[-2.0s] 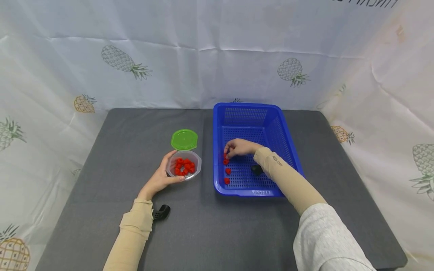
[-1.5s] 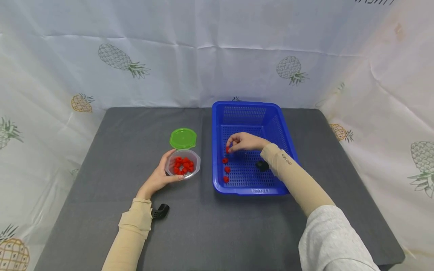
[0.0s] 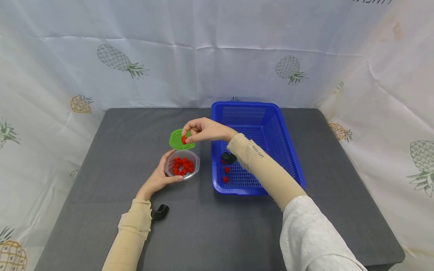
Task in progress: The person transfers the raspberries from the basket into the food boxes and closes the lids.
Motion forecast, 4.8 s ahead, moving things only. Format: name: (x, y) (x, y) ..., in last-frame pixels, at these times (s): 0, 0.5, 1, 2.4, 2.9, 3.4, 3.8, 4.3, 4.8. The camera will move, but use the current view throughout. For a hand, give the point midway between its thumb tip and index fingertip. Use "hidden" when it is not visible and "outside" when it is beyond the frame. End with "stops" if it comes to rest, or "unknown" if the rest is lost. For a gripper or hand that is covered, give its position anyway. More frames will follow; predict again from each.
red raspberry: (184, 139) (169, 146) (170, 156) (172, 163) hidden hidden hidden hidden hidden
right hand: (183, 140) (168, 147) (169, 158) (170, 164) (170, 161) (175, 153) (195, 147) (219, 145) (223, 153)

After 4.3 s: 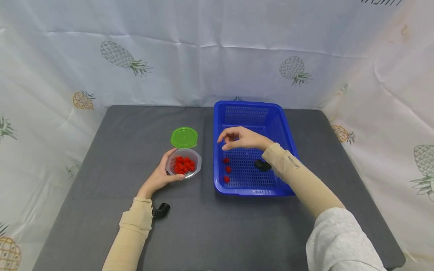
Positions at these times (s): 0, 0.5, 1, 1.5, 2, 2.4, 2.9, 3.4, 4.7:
red raspberry: (226, 160) (226, 160) (226, 160) (226, 161) (226, 160) (226, 160) (226, 159) (226, 150) (181, 138)
right hand: (221, 145) (226, 153) (227, 160) (229, 162) (227, 161) (226, 162) (226, 162) (226, 152) (181, 140)

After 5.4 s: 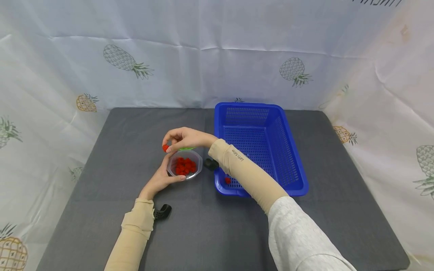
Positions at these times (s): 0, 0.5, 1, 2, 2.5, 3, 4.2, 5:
red raspberry: (165, 148) (172, 157) (173, 160) hidden hidden hidden hidden hidden
right hand: (164, 149) (170, 159) (171, 161) (168, 156) (180, 149) (206, 146) (227, 161) (228, 169)

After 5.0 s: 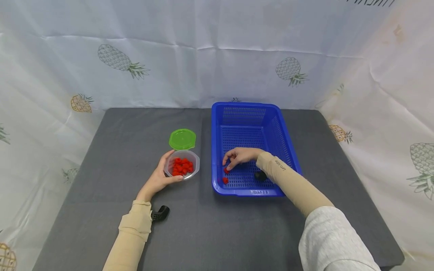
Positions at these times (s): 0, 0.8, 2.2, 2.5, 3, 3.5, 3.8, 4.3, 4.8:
red raspberry: (226, 171) (226, 170) (220, 156) (210, 150) (189, 151) (181, 153) (181, 155) hidden hidden
right hand: (225, 169) (227, 171) (221, 156) (211, 151) (189, 151) (180, 154) stops

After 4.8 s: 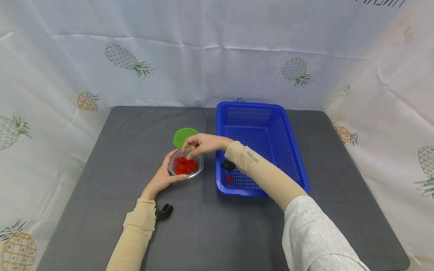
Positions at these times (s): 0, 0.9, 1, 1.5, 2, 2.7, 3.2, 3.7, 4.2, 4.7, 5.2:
red raspberry: (229, 180) (229, 180) (229, 180) (229, 180) (229, 180) (228, 179) (229, 179) (231, 175) (225, 151) (194, 154) (188, 159)
right hand: (184, 156) (214, 155) (218, 158) (226, 170) (228, 177) (229, 181) (231, 180) (232, 176) (226, 152) (196, 155) (188, 160)

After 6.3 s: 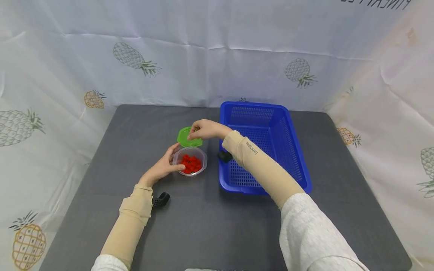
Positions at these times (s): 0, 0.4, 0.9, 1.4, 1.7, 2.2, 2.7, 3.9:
green plastic lid: (190, 137) (190, 137) (190, 137) (190, 137) (190, 138) (185, 132) (184, 128) (192, 162)
left hand: (180, 154) (168, 128) (169, 122) (170, 123) (173, 129) (171, 127) (165, 124) unknown
right hand: (187, 138) (184, 123) (190, 117) (193, 123) (196, 125) (186, 121) (197, 119) (196, 172)

